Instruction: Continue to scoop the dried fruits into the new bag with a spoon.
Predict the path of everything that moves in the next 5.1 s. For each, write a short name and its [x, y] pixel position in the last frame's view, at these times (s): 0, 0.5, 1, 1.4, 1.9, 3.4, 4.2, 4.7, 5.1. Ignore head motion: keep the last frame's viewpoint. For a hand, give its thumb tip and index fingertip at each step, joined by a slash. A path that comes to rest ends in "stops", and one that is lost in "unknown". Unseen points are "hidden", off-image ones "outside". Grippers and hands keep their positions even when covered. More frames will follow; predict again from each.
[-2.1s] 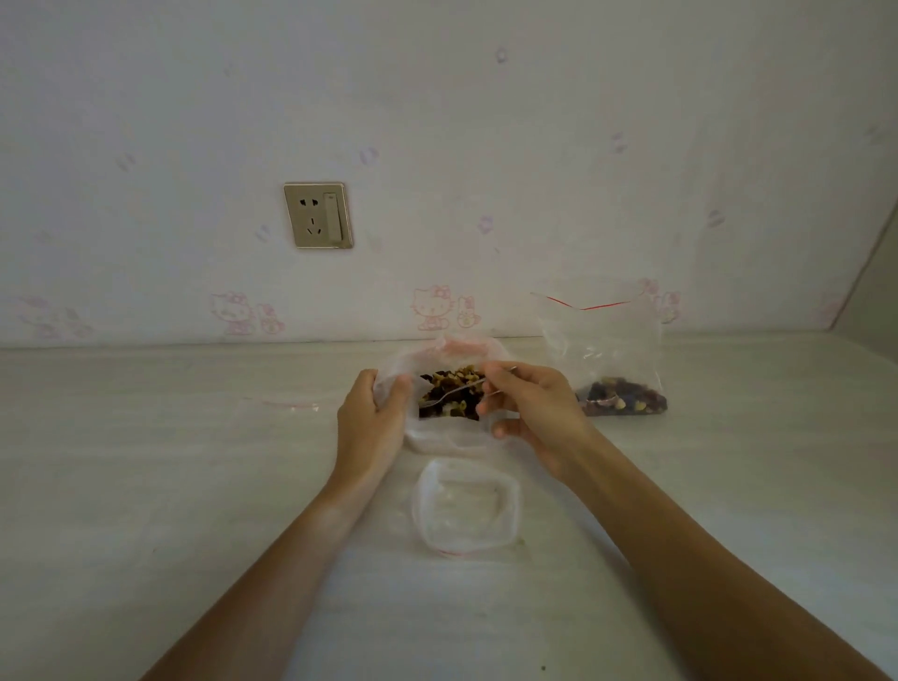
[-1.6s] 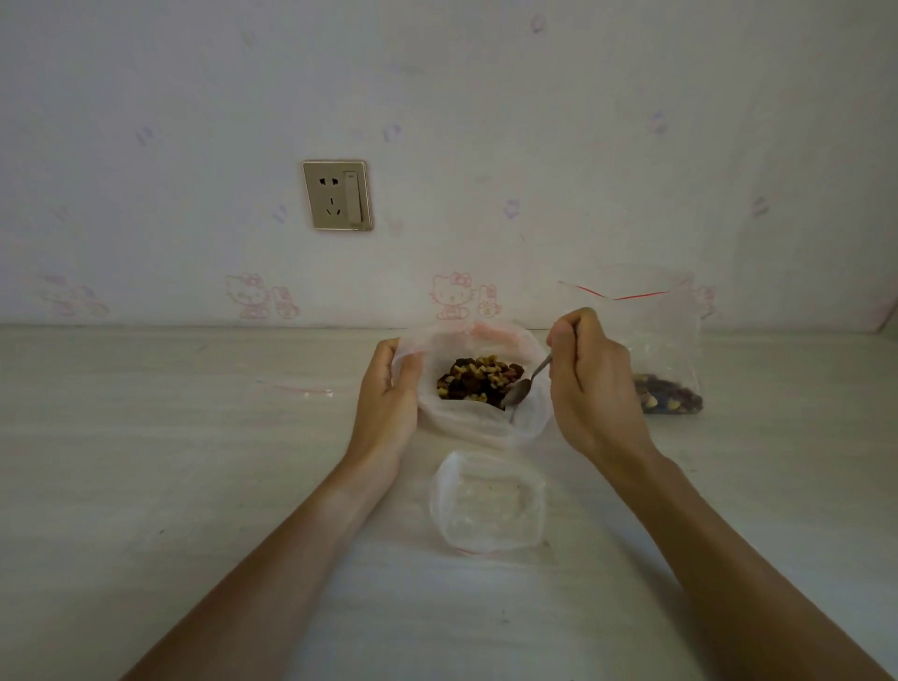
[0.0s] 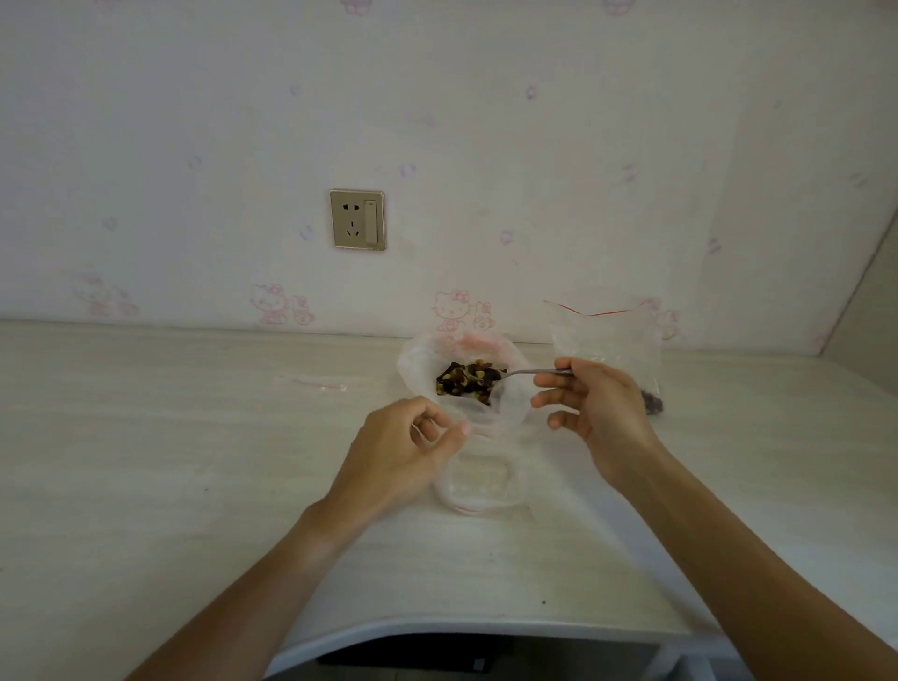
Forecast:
metal spoon: [522, 372] [533, 441] [533, 379] [521, 387] [505, 386] [546, 437] [529, 391] [503, 399] [492, 388]
small clear bag with rolled rim: [480, 475] [477, 469] [485, 469] [485, 469] [485, 469] [481, 473] [494, 463] stops
left hand: [467, 428]/[451, 434] [455, 433]/[456, 447] [430, 391]/[420, 423] [442, 375]/[424, 379] [441, 388]/[446, 375] [467, 437]/[468, 445] [433, 384]/[414, 412] [433, 381]/[426, 393] [435, 375]/[434, 387]
right hand: [574, 366]/[552, 368] [581, 415]/[552, 429] [579, 359]/[556, 372] [545, 358]/[530, 380] [536, 366]/[518, 391] [601, 401]/[575, 423] [578, 366]/[554, 385] [523, 376]/[510, 396] [530, 372]/[507, 392]

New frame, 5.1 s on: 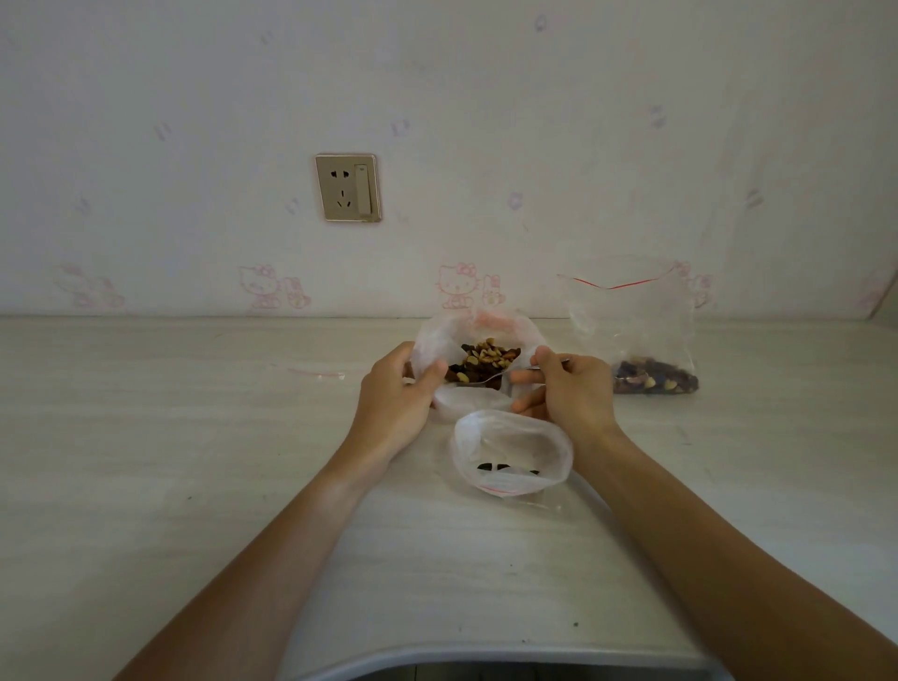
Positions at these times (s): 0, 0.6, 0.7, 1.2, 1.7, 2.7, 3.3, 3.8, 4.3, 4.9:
metal spoon: [505, 371] [516, 367] [518, 366] [541, 357] [578, 431] [522, 358] [502, 362] [502, 357] [522, 350] [585, 412]
left hand: [440, 359]/[440, 372] [428, 343]/[429, 370] [417, 344]/[429, 365] [449, 356]/[430, 385] [481, 424]/[480, 436] [428, 337]/[382, 336] [416, 344]/[426, 352] [421, 344]/[428, 356] [431, 339]/[407, 325] [473, 407]/[476, 426]
right hand: [546, 350]/[521, 374] [543, 357]/[519, 369] [552, 354]/[532, 365] [602, 333]/[573, 352] [646, 386]/[609, 411] [559, 321]/[536, 350] [526, 342]/[508, 362] [530, 344]/[509, 358] [561, 330]/[538, 347] [650, 374]/[614, 394]

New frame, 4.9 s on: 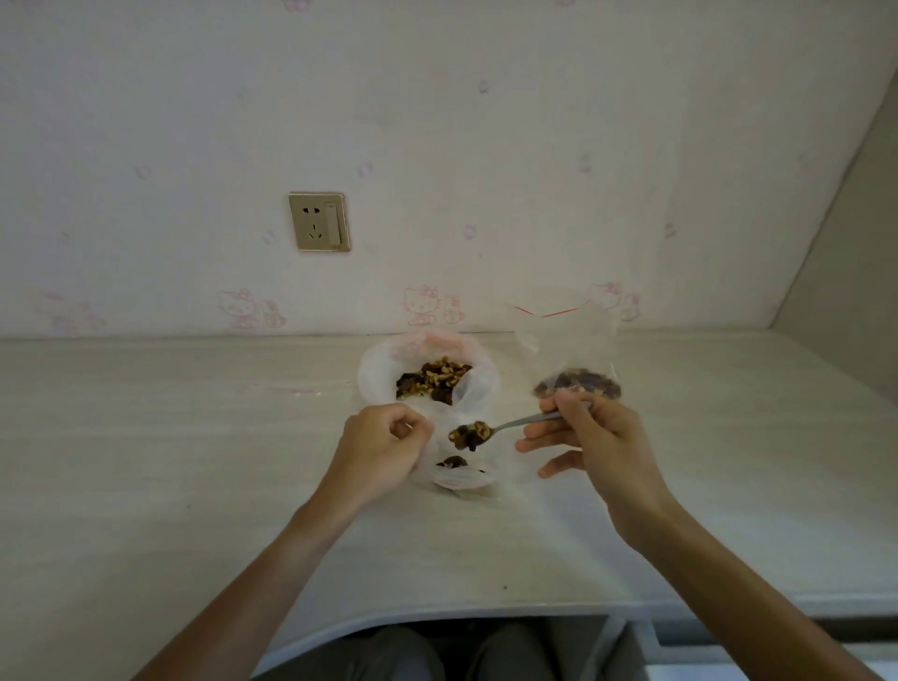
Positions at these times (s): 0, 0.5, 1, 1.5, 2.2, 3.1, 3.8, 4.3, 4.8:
metal spoon: [516, 423] [491, 434] [468, 371] [457, 375] [462, 377] [504, 432] [504, 428] [473, 383] [471, 381]
left hand: [430, 420]/[432, 436] [408, 425]/[406, 445] [420, 335]/[379, 320] [419, 332]/[416, 325] [414, 335]/[415, 319] [422, 429]/[416, 439] [414, 431]/[415, 441] [398, 362]/[369, 379] [410, 361]/[395, 383]
right hand: [565, 392]/[539, 408] [527, 422]/[504, 430] [488, 341]/[476, 365] [472, 356]/[460, 368] [492, 360]/[471, 375] [551, 400]/[526, 417] [552, 406]/[525, 415] [510, 355]/[487, 378] [488, 359]/[471, 383]

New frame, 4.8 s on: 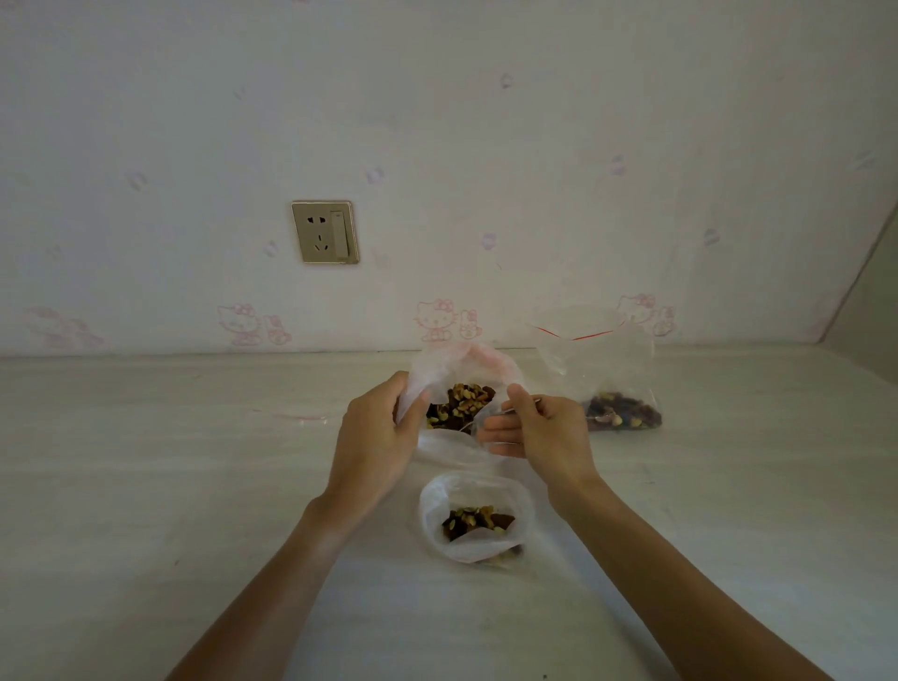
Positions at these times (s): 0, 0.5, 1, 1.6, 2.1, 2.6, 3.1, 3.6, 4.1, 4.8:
metal spoon: [494, 411] [493, 417] [483, 408] [483, 406] [499, 389] [543, 455] [534, 512] [531, 423] [504, 392] [496, 397]
left hand: [426, 389]/[410, 417] [404, 396]/[401, 418] [424, 394]/[414, 419] [414, 391]/[419, 404] [389, 379]/[386, 398] [445, 454]/[444, 475] [457, 462]/[467, 470] [447, 415]/[446, 422] [453, 359]/[431, 318] [455, 349]/[456, 346]
right hand: [514, 387]/[495, 413] [511, 384]/[493, 413] [514, 387]/[489, 406] [515, 388]/[491, 408] [538, 370]/[515, 383] [607, 416]/[578, 439] [577, 527]/[550, 505] [585, 394]/[557, 415] [519, 361]/[510, 384] [507, 367]/[498, 384]

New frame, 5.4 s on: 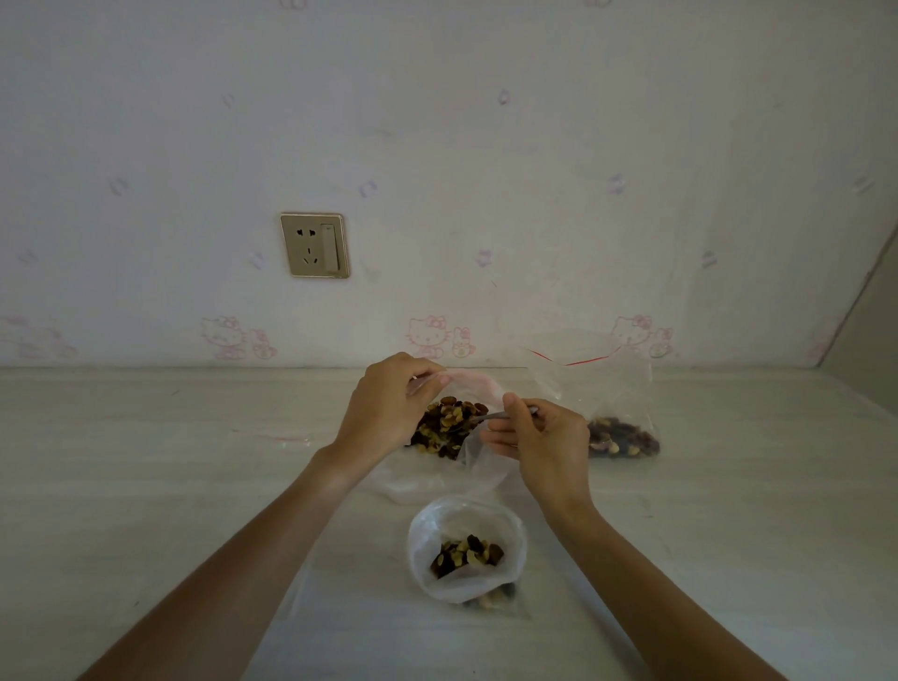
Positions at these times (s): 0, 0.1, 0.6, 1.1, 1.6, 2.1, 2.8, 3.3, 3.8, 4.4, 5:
metal spoon: [488, 416] [490, 419] [502, 416] [540, 514] [536, 559] [516, 453] [489, 422] [483, 434] [476, 435] [482, 428] [522, 443]
left hand: [445, 373]/[448, 371] [442, 371]/[444, 367] [430, 377]/[433, 359] [437, 499]/[435, 513] [425, 504]/[432, 523] [426, 404]/[428, 409] [447, 347]/[424, 377] [421, 356]/[411, 383] [437, 365]/[444, 361] [436, 365]/[443, 351] [411, 405]/[416, 399]
right hand: [511, 395]/[495, 410] [516, 397]/[500, 412] [539, 393]/[517, 411] [602, 476]/[572, 496] [574, 566]/[549, 550] [573, 419]/[544, 439] [504, 421]/[504, 423] [499, 427]/[488, 434] [500, 426]/[489, 425] [508, 423]/[497, 422] [570, 436]/[555, 437]

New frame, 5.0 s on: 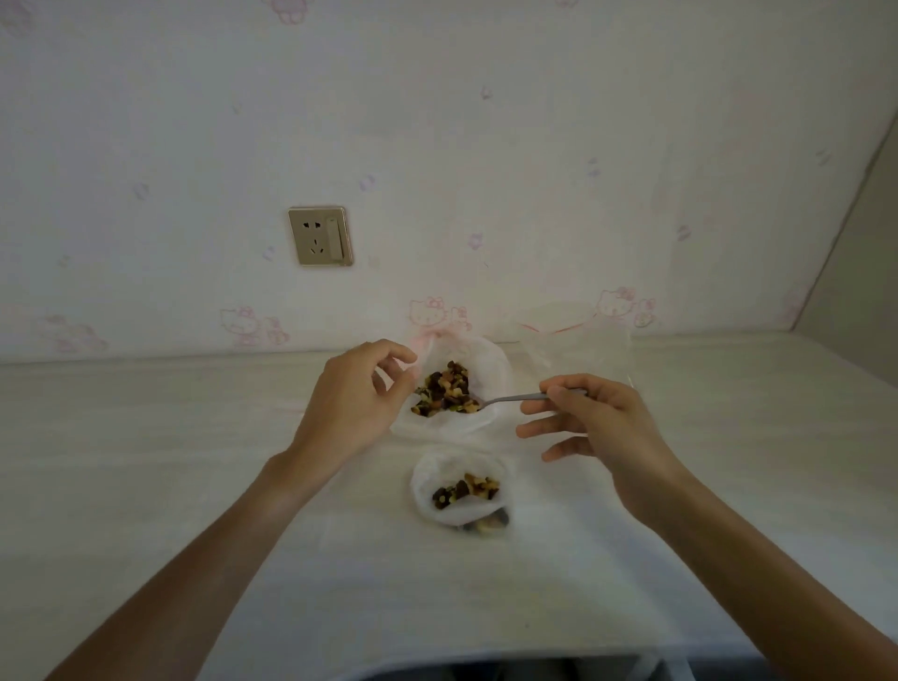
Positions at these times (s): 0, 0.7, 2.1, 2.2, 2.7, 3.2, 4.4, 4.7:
metal spoon: [511, 399] [512, 471] [459, 395] [457, 394] [473, 385] [496, 388] [507, 447] [515, 411]
left hand: [414, 371]/[417, 365] [428, 445]/[429, 459] [416, 377]/[416, 358] [421, 377]/[419, 359] [405, 382]/[392, 369] [410, 425]/[395, 464] [405, 442]/[399, 469] [388, 404]/[368, 425]
right hand: [552, 390]/[540, 392] [552, 483]/[529, 466] [474, 385]/[464, 389] [477, 382]/[467, 388] [496, 380]/[487, 379] [532, 376]/[520, 377] [552, 427]/[539, 434] [559, 401]/[545, 400]

